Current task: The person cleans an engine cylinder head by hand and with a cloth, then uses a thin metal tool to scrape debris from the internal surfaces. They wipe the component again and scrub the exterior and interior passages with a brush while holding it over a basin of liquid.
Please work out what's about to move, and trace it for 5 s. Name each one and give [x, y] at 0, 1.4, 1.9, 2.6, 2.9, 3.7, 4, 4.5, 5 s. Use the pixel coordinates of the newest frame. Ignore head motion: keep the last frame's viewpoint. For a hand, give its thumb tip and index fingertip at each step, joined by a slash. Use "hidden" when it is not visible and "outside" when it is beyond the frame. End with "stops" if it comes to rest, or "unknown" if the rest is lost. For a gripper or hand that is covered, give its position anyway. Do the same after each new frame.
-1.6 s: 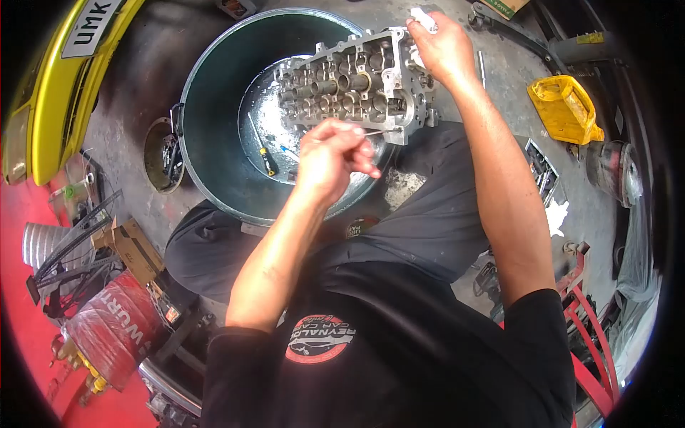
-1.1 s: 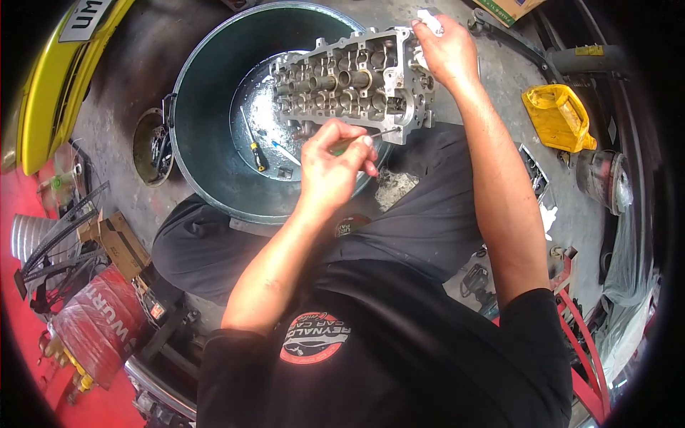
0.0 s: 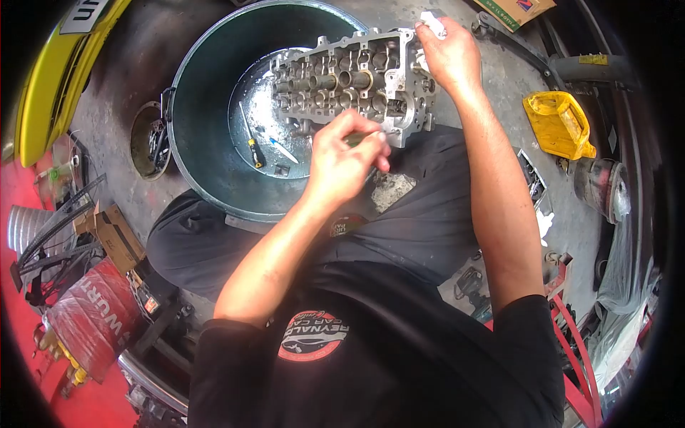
thin green-handled screwdriver: [366, 137] [374, 162] [348, 145] [281, 179] [341, 170] [366, 133] [341, 135] [354, 154] [380, 143]
white cloth: [432, 24] [432, 24] [450, 15] [391, 176] [379, 185] [353, 203] [357, 202] hidden hidden
left hand: [384, 137]/[380, 135] [382, 163]/[376, 155] [354, 165]/[358, 161] [287, 179]/[279, 172] [348, 175]/[343, 158] [369, 135]/[369, 134] [330, 135]/[335, 133] [363, 152]/[359, 138] [380, 148]/[375, 139]
right hand: [415, 24]/[428, 29] [417, 26]/[430, 28] [432, 12]/[449, 15] [364, 210]/[362, 205] [349, 204]/[343, 196] [358, 191]/[351, 185] [365, 190]/[354, 184] [337, 190]/[336, 187] [332, 183]/[331, 177]

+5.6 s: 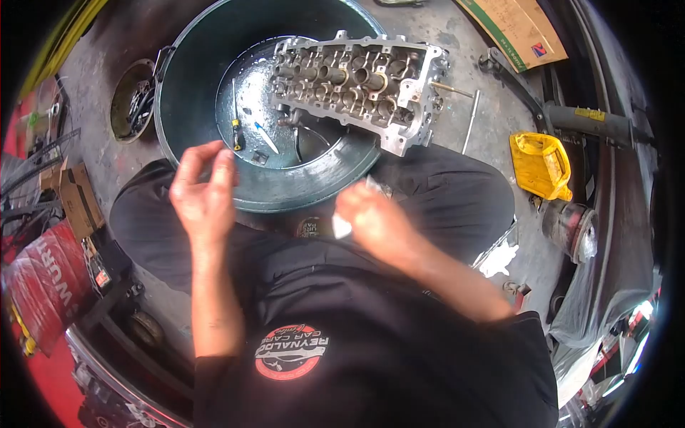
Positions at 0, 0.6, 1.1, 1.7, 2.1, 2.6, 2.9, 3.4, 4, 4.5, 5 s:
thin green-handled screwdriver: [357, 156] [331, 149] [325, 132] [333, 142] [342, 149] [334, 140] hidden hidden hidden hidden [278, 157]
white cloth: [342, 223] [327, 226] [344, 190] hidden hidden hidden [301, 227] [311, 217] [369, 178] [441, 129] [445, 125]
left hand: [227, 152]/[223, 146] [326, 160]/[322, 146] [321, 131]/[318, 125] [330, 154]/[327, 153] [344, 155]/[335, 139] [329, 154]/[330, 130] [284, 151]/[278, 139] [362, 61]/[367, 40] [325, 91]/[323, 73] [277, 164]/[272, 153] [385, 151]/[394, 148]
right hand: [354, 222]/[344, 215] [328, 217]/[327, 212] [314, 219]/[314, 213] [304, 212]/[292, 199] [311, 216]/[299, 202] [321, 225]/[320, 219] [320, 222]/[308, 217] [328, 221]/[333, 217] [309, 210]/[305, 205] [448, 104]/[454, 104] [456, 79]/[458, 76]

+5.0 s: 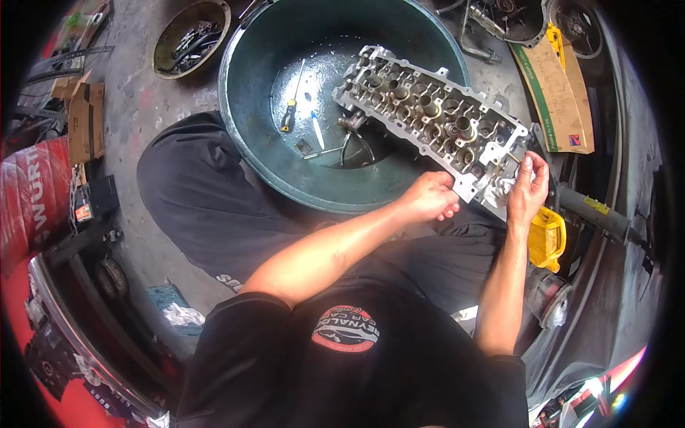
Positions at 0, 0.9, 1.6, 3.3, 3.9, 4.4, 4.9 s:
aluminum engine cylinder head: [433, 120] [405, 52] [405, 38] hidden hidden [393, 46] [422, 36]
white cloth: [503, 189] [456, 2] hidden hidden hidden hidden hidden
blue and white toothbrush: [318, 131] hidden hidden hidden hidden hidden [336, 81]
left hand: [454, 193]/[458, 192] [313, 113]/[305, 115] [402, 113]/[402, 109] unknown
right hand: [527, 158]/[526, 156] outside outside unknown

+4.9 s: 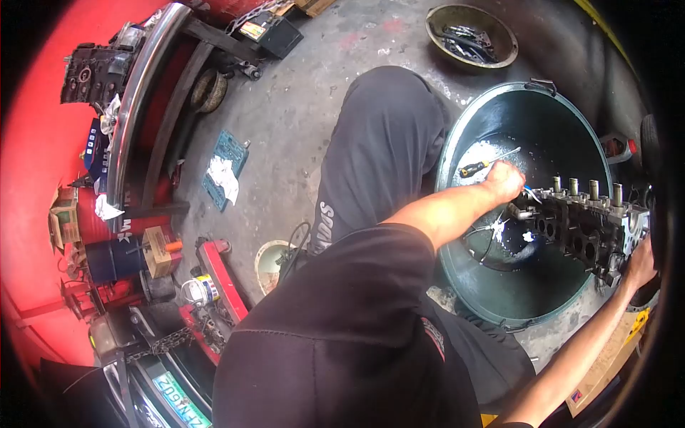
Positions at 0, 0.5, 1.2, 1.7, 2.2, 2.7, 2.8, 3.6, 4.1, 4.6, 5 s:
aluminum engine cylinder head: [589, 227] [585, 226] [582, 229] [582, 228] [600, 233] [597, 228] [599, 227] [600, 235] [604, 240] [610, 238] [608, 262]
blue and white toothbrush: [530, 193] [528, 192] [545, 186] [537, 187] [528, 189] [538, 189] [536, 188] [522, 205] [559, 203] [526, 210] [537, 236]
left hand: [520, 188]/[514, 185] [515, 188]/[513, 188] [525, 187]/[524, 185] [514, 194]/[513, 191] [524, 183]/[515, 176] [528, 179]/[521, 173] [526, 179]/[519, 174] [513, 199]/[501, 194] [544, 200]/[538, 196] [514, 215]/[502, 211] [521, 235]/[515, 228]

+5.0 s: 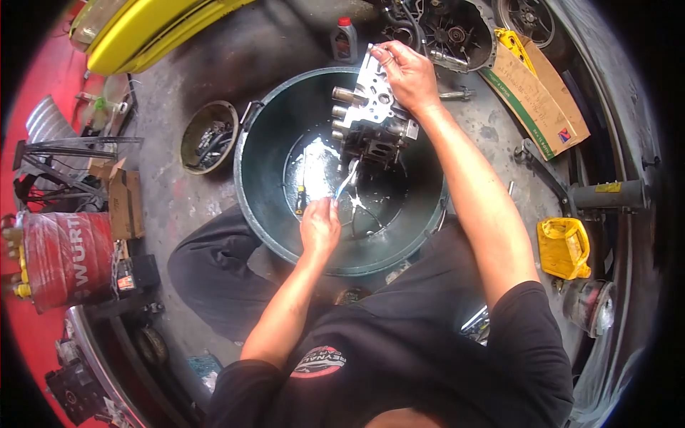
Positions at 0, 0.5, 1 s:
aluminum engine cylinder head: [377, 116] [381, 120] [389, 123]
blue and white toothbrush: [345, 184] [372, 117] [386, 106]
left hand: [334, 203]/[328, 204] [349, 153]/[357, 135] [362, 114]/[361, 116]

